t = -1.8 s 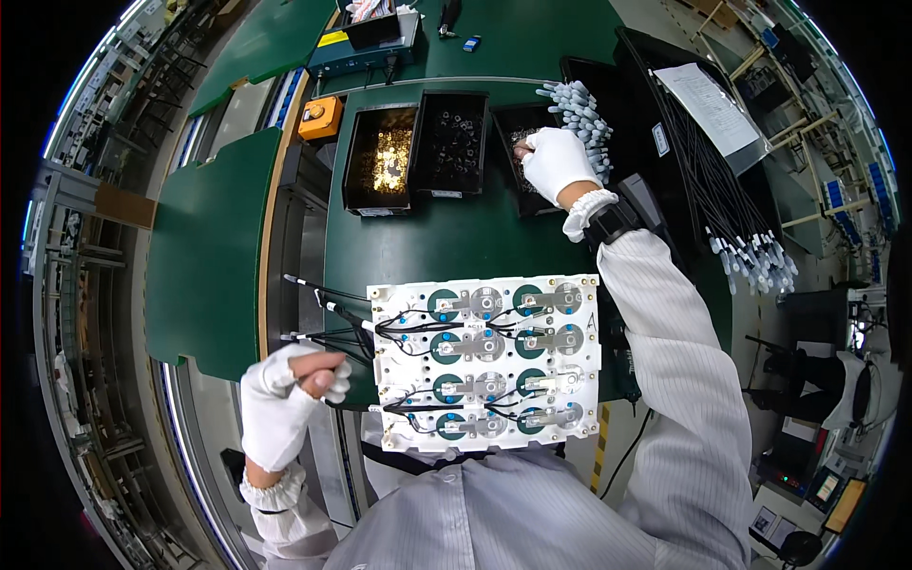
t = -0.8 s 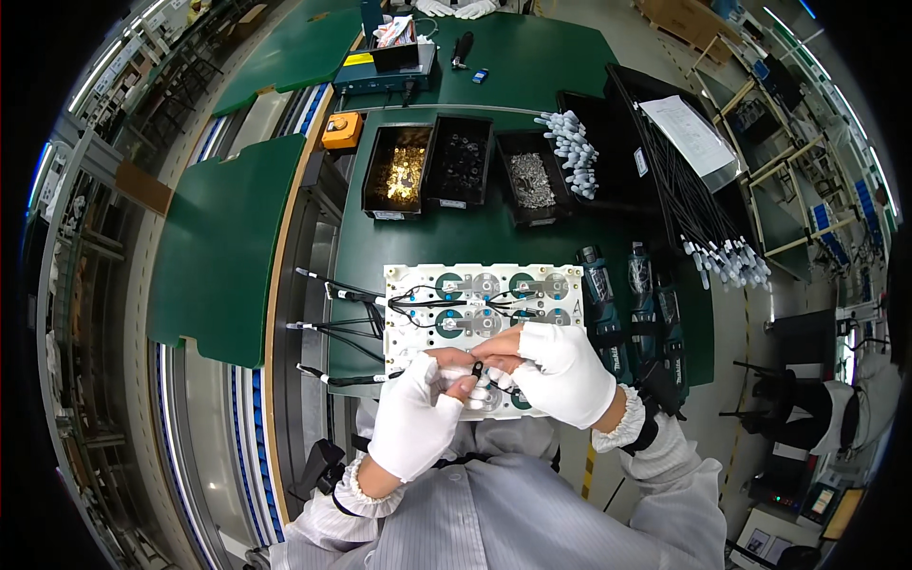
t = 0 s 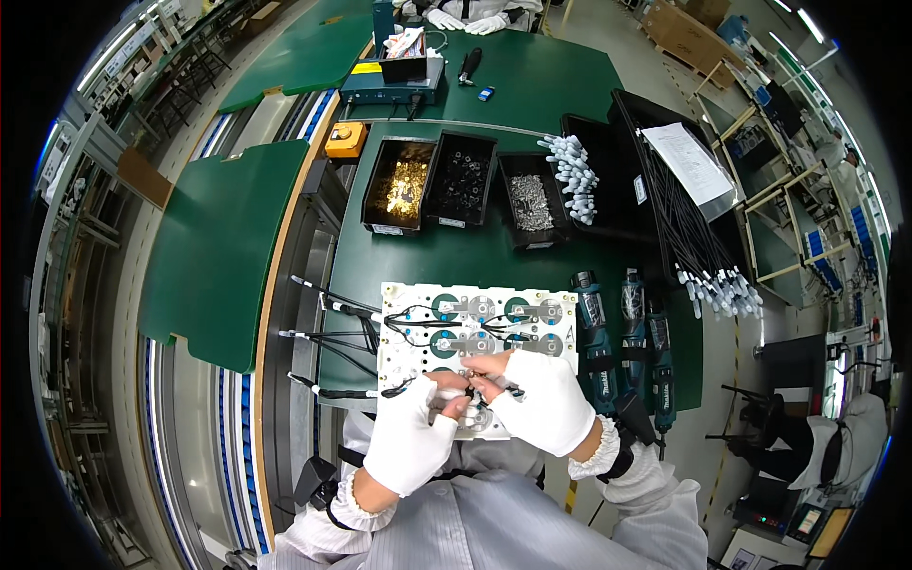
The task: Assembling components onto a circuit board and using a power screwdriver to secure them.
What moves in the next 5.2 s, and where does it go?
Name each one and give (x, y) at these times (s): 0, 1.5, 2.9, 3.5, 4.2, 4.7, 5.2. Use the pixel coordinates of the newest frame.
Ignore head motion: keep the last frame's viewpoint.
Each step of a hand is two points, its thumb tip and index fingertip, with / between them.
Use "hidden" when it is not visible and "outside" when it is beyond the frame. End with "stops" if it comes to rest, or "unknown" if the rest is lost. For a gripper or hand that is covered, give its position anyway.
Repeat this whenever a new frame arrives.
black cable bundle with white labels: (353, 309) (353, 309) (353, 309) (351, 312) hidden hidden (280, 331)
left hand: (459, 405)/(458, 388) (459, 408)/(472, 376) (471, 410)/(479, 380) (374, 329)/(374, 315) (384, 319)/(381, 313) (389, 322)/(380, 320) (376, 326)/(381, 322)
right hand: (482, 384)/(472, 368) (485, 398)/(480, 386) (490, 404)/(490, 390) (475, 382)/(457, 361) (409, 339)/(410, 308) (410, 335)/(406, 313) (411, 337)/(409, 329)

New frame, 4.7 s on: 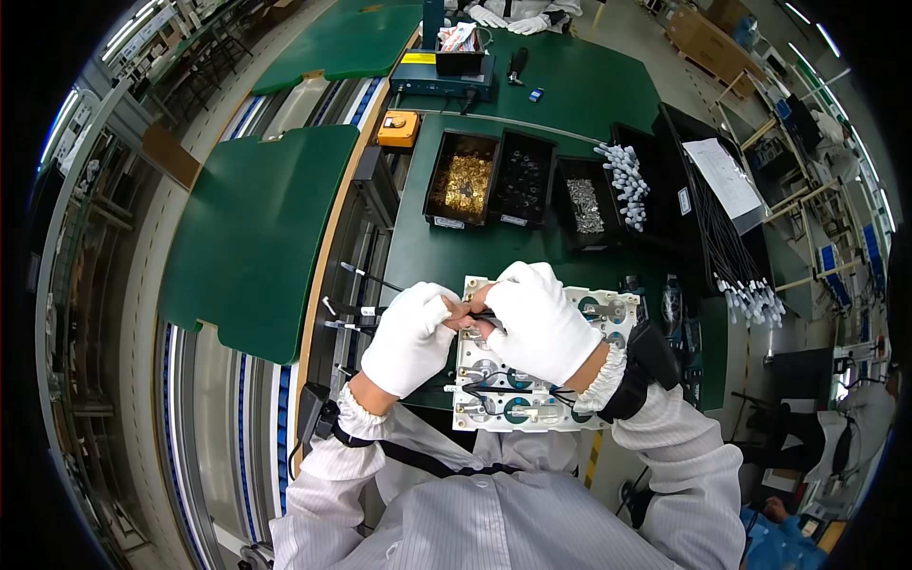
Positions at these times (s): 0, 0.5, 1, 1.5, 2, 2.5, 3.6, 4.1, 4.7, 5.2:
teal and black power screwdriver: (671, 325) (671, 325) (671, 325) (674, 335) (681, 368) (841, 321) (608, 185) (573, 176) (502, 222) (600, 211)
black cable bundle with white labels: hidden (339, 322) (332, 319) (345, 311) (341, 310) (357, 300) (368, 289) (366, 285) (358, 310) (378, 307)
left hand: (462, 316)/(456, 314) (447, 320)/(455, 316) (444, 320)/(447, 314) (461, 324)/(455, 313) (466, 328)/(459, 316) (472, 312)/(464, 307) (461, 312)/(474, 304) (469, 315)/(471, 311) (447, 336)/(452, 331) (509, 376)/(476, 314)
right hand: (485, 330)/(484, 308) (488, 333)/(488, 324) (465, 332)/(476, 320) (666, 378)/(683, 370) (673, 419)/(666, 409) (831, 374)/(750, 316) (544, 263)/(487, 260) (485, 275)/(468, 280) (418, 369)/(426, 303) (522, 316)/(470, 270)

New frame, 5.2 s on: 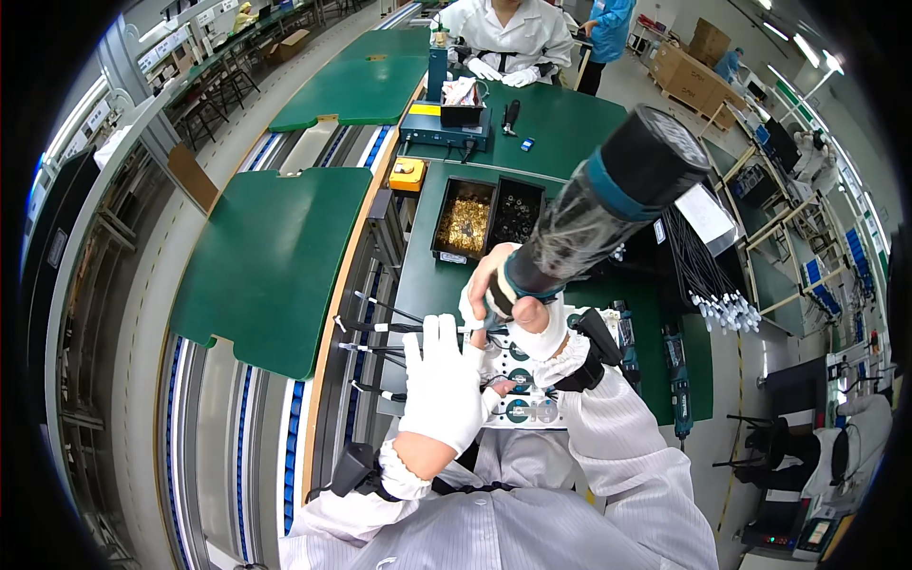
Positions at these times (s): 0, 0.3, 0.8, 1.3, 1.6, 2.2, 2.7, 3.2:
teal and black power screwdriver: (577, 235) (568, 242) (522, 222) (477, 239) (492, 221) (543, 178) (665, 371) hidden
left hand: (509, 384)/(479, 330) (518, 375)/(484, 317) (515, 363)/(481, 325) (506, 366)/(474, 329) (505, 370)/(474, 329) (459, 237)/(468, 226) (506, 247)/(503, 243) (516, 235)/(517, 232)
right hand: (520, 310)/(477, 286) (521, 312)/(478, 288) (461, 299)/(461, 283) (447, 298)/(451, 283) (470, 292)/(459, 291) (494, 284)/(504, 246) (653, 409)/(670, 399) (585, 265)/(582, 263)

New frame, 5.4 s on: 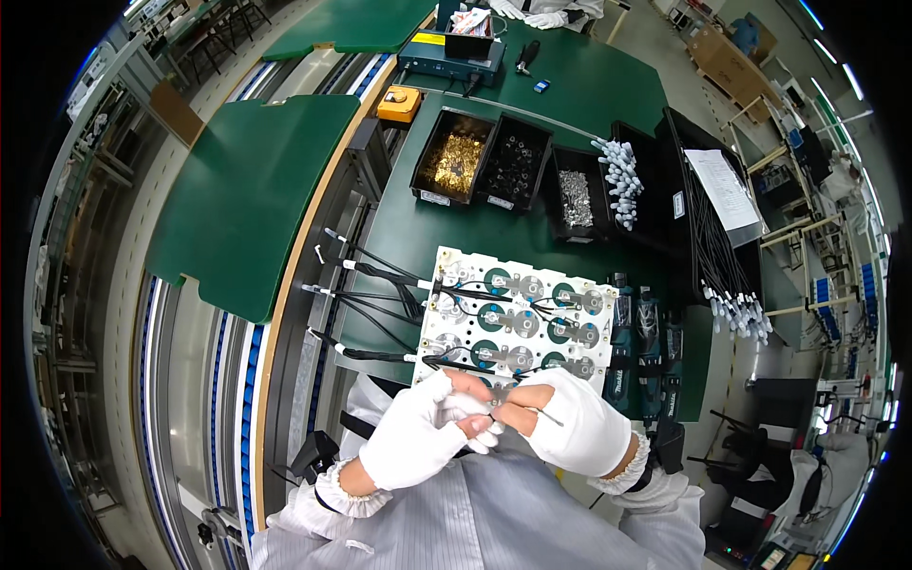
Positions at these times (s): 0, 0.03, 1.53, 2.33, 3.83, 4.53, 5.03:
teal and black power screwdriver: (648, 345) (648, 345) (648, 345) (648, 345) (648, 345) (730, 416) (502, 453)
small black cable clamp: (492, 416) (491, 417) (453, 397) (435, 361) hidden hidden hidden
left hand: (482, 417)/(484, 395) (482, 418)/(484, 394) (438, 414)/(451, 381) (420, 373)/(422, 354) (409, 370)/(413, 356) (413, 365)/(414, 358) (421, 362)/(423, 358)
right hand: (520, 421)/(500, 411) (522, 422)/(501, 410) (461, 413)/(452, 405) (448, 377)/(445, 357) (636, 403)/(663, 384) (692, 467)/(675, 430) (599, 502)/(456, 384)

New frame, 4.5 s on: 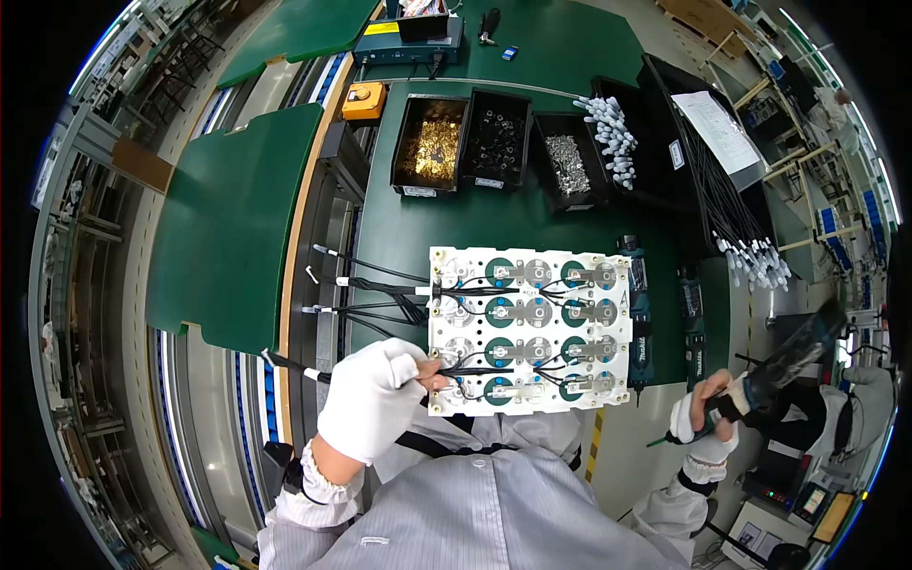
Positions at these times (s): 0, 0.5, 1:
teal and black power screwdriver: (760, 385) (479, 565) (413, 567)
right hand: (726, 432)/(704, 394) (631, 514)/(464, 408) (606, 526)/(449, 413)

